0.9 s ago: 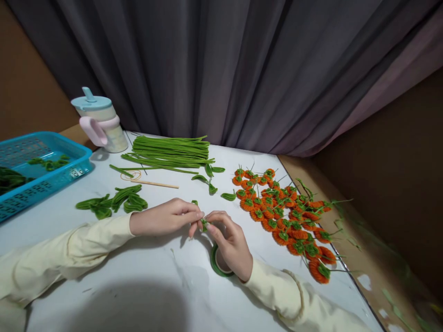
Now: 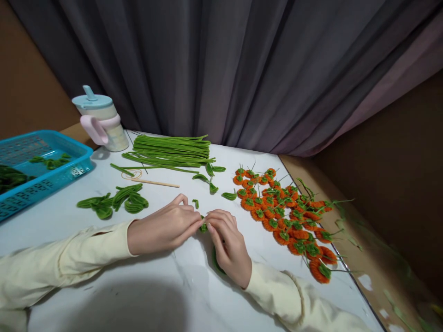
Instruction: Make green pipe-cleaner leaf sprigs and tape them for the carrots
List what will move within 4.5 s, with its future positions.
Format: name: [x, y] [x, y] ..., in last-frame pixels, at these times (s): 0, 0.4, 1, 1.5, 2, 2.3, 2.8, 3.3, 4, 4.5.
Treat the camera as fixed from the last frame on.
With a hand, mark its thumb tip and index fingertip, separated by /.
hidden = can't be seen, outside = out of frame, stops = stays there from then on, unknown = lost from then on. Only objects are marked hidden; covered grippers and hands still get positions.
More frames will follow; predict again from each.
green pipe-cleaner leaf sprig: [204, 227] [203, 229] [212, 242] [210, 248] [217, 208] [209, 241] outside outside outside [195, 309]
left hand: [205, 221]/[195, 233] [203, 222]/[195, 233] [205, 234]/[195, 238] [206, 241]/[194, 246] [206, 225]/[198, 241] [211, 221]/[202, 240] [207, 313]/[183, 312] outside outside [200, 327]/[183, 321]
right hand: [213, 227]/[202, 227] [215, 233]/[202, 228] [209, 236]/[206, 247] [205, 249]/[203, 256] [212, 235]/[204, 226] [217, 229]/[206, 230] outside/[162, 329] outside unknown

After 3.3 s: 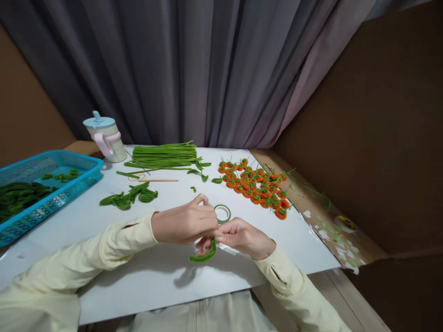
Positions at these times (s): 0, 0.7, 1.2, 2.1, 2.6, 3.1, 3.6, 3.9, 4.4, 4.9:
green pipe-cleaner leaf sprig: [206, 255] [209, 241] [208, 230] hidden hidden [214, 170] stops
green pipe-cleaner leaf sprig: [150, 194] [150, 194] [150, 194] [150, 194] [150, 194] [153, 194] [156, 194] [183, 198] [193, 203] [196, 208]
left hand: [218, 227]/[207, 235] [215, 221]/[204, 231] [213, 213]/[204, 223] [214, 193]/[208, 203] [180, 244]/[177, 240] [158, 207]/[163, 198] [157, 198]/[161, 200] [175, 200]/[181, 206] [192, 204]/[195, 205] [190, 210]/[195, 209]
right hand: [218, 236]/[204, 246] [223, 236]/[211, 239] [215, 227]/[210, 230] [213, 202]/[209, 205] [219, 165]/[217, 168] [213, 111]/[217, 112] [199, 204]/[208, 200] [199, 203]/[205, 206] [198, 205]/[200, 212] [197, 206]/[199, 215]

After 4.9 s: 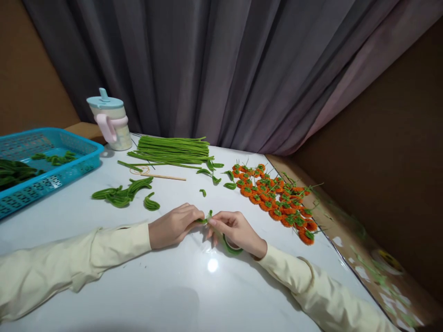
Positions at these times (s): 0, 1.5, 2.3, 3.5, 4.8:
green floral tape roll: [233, 243] [232, 243] [234, 246] [232, 248] [225, 226]
green pipe-cleaner leaf sprig: [206, 219] [211, 224] [213, 219] [204, 218] [205, 204]
left hand: [200, 223]/[205, 222] [194, 223]/[208, 227] [198, 228]/[208, 226] [205, 221]/[208, 222] [209, 202]/[205, 206]
right hand: [210, 221]/[209, 230] [213, 231]/[214, 227] [213, 223]/[215, 228] [213, 222]/[213, 226] [208, 207]/[210, 207]

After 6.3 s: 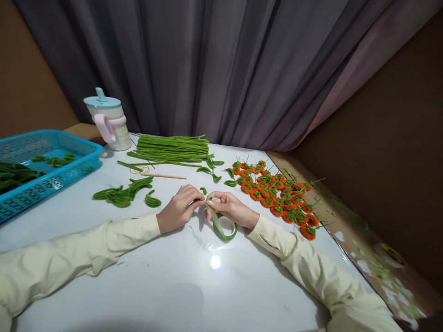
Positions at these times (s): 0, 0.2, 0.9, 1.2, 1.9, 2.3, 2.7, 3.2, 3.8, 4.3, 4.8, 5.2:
green pipe-cleaner leaf sprig: [206, 202] [207, 200] [207, 200] [207, 200] [207, 199] [207, 199] [208, 200] [207, 199] [201, 198] [198, 198] [201, 206] [202, 206]
right hand: [209, 203]/[208, 204] [209, 202]/[210, 206] [208, 202]/[213, 208] [210, 203]/[211, 207] [210, 202]/[212, 207] [209, 202]/[212, 207] [210, 203]/[213, 207] [211, 203]/[211, 207] [209, 203]/[208, 206] [208, 204]/[206, 202] [214, 207]/[209, 210] [214, 208]/[209, 213]

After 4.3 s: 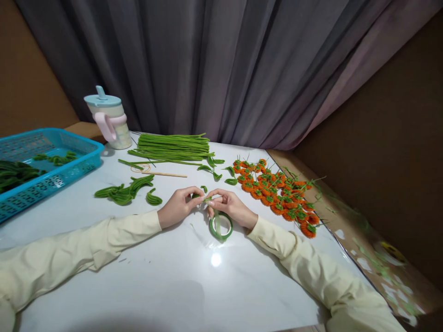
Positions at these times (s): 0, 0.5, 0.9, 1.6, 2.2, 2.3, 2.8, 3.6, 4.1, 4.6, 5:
green floral tape roll: [221, 226] [220, 225] [220, 226] [220, 225] [220, 225] [220, 225] [219, 224] [210, 219] [210, 221] [214, 223] [208, 213]
green pipe-cleaner leaf sprig: [199, 196] [202, 204] [203, 204] [200, 213] [200, 213] [200, 213] [200, 210] [193, 202] [195, 204] [214, 190] [224, 179]
left hand: [206, 197]/[204, 201] [207, 202]/[205, 203] [208, 202]/[206, 205] [205, 204]/[207, 203] [204, 203]/[206, 203] [204, 202]/[206, 203] [207, 203]/[204, 205] [198, 205]/[197, 209] [200, 206]/[198, 208] [203, 204]/[205, 201] [205, 226]/[204, 220]
right hand: [209, 202]/[207, 200] [214, 205]/[209, 208] [215, 206]/[210, 211] [210, 204]/[212, 205] [210, 204]/[208, 206] [209, 204]/[207, 204] [208, 203]/[209, 205] [212, 210]/[206, 212] [208, 214]/[204, 213] [218, 206]/[210, 207] [222, 196]/[217, 199]

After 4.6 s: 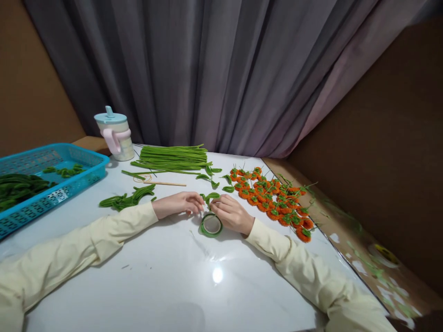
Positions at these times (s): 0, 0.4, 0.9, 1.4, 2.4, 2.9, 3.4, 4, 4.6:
green floral tape roll: [211, 225] [205, 218] [211, 236] [222, 213] stops
green pipe-cleaner leaf sprig: [211, 196] [220, 186] [228, 190] [221, 189] [213, 213] [207, 216] [210, 213] [199, 227] [199, 238]
left hand: [202, 211]/[204, 207] [204, 232]/[203, 226] [202, 240]/[217, 218] [224, 221]/[217, 216] [217, 214]/[211, 222] [211, 220]/[206, 227] [214, 214]/[211, 219] [210, 213]/[205, 220] [211, 226]/[200, 227]
right hand: [215, 211]/[208, 213] [219, 202]/[214, 205] [226, 196]/[224, 198] [222, 206]/[222, 207] [217, 215]/[216, 219] [218, 219]/[212, 222] [222, 217]/[214, 219] [217, 217]/[212, 220] [214, 224]/[208, 225]

